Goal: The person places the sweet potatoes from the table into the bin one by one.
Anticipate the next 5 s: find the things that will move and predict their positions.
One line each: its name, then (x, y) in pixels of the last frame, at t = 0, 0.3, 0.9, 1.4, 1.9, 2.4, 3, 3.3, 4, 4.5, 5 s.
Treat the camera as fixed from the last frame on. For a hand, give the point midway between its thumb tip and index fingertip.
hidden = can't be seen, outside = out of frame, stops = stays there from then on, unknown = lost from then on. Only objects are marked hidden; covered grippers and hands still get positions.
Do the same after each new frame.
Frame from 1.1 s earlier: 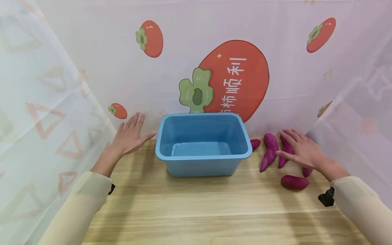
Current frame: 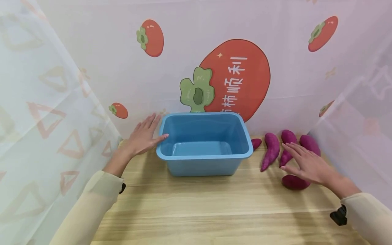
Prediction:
short oval purple sweet potato: (295, 182) (295, 182) (295, 182) (295, 182) (295, 182) (295, 182) (295, 182) (295, 182) (293, 180) (294, 178) (294, 174)
right hand: (283, 157) (283, 163) (285, 171) (287, 177) (287, 179) (287, 181) (286, 180) (286, 180) (287, 180) (288, 179) (289, 176)

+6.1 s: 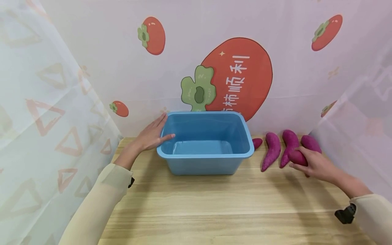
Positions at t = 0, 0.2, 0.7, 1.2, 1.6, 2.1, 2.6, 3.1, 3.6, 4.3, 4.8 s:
short oval purple sweet potato: (298, 158) (298, 154) (294, 146) (290, 141) (285, 137) (278, 133) (271, 129) (264, 126) (257, 126) (247, 125) (241, 126)
right hand: (293, 162) (293, 157) (289, 150) (285, 144) (280, 141) (273, 137) (265, 134) (259, 130) (251, 130) (242, 129) (235, 130)

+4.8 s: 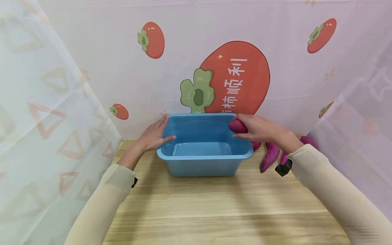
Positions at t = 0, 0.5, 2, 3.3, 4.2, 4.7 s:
short oval purple sweet potato: (239, 127) (233, 127) (207, 152) stops
right hand: (234, 131) (228, 132) (219, 133) (228, 126) (241, 125) (249, 125)

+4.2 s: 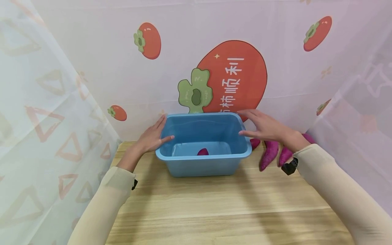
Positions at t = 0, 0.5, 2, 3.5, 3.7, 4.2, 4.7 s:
right hand: (239, 124) (247, 124) (257, 130) (250, 139) (250, 140) (249, 142) (247, 145)

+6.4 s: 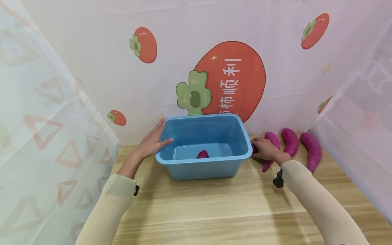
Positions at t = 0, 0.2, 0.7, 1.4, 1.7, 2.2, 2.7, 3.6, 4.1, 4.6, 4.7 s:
small tapered purple sweet potato: (254, 149) (254, 149) (255, 148) (256, 144) (256, 143) (256, 140) (259, 136) (261, 129) (261, 125) stops
right hand: (250, 150) (250, 151) (250, 151) (250, 146) (250, 145) (251, 142) (255, 139) (258, 132) (256, 129) stops

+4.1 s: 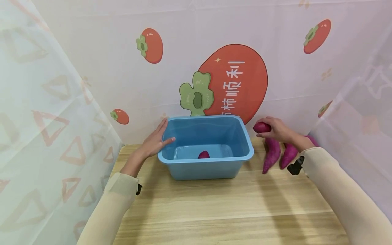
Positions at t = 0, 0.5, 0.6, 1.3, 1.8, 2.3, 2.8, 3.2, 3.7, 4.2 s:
small tapered purple sweet potato: (262, 127) (262, 125) (262, 125) (259, 121) (256, 120) (251, 119) (247, 119) (242, 120) (237, 121) (232, 123)
right hand: (258, 130) (257, 129) (257, 128) (254, 124) (250, 122) (245, 121) (242, 122) (238, 124) (233, 125) (228, 127)

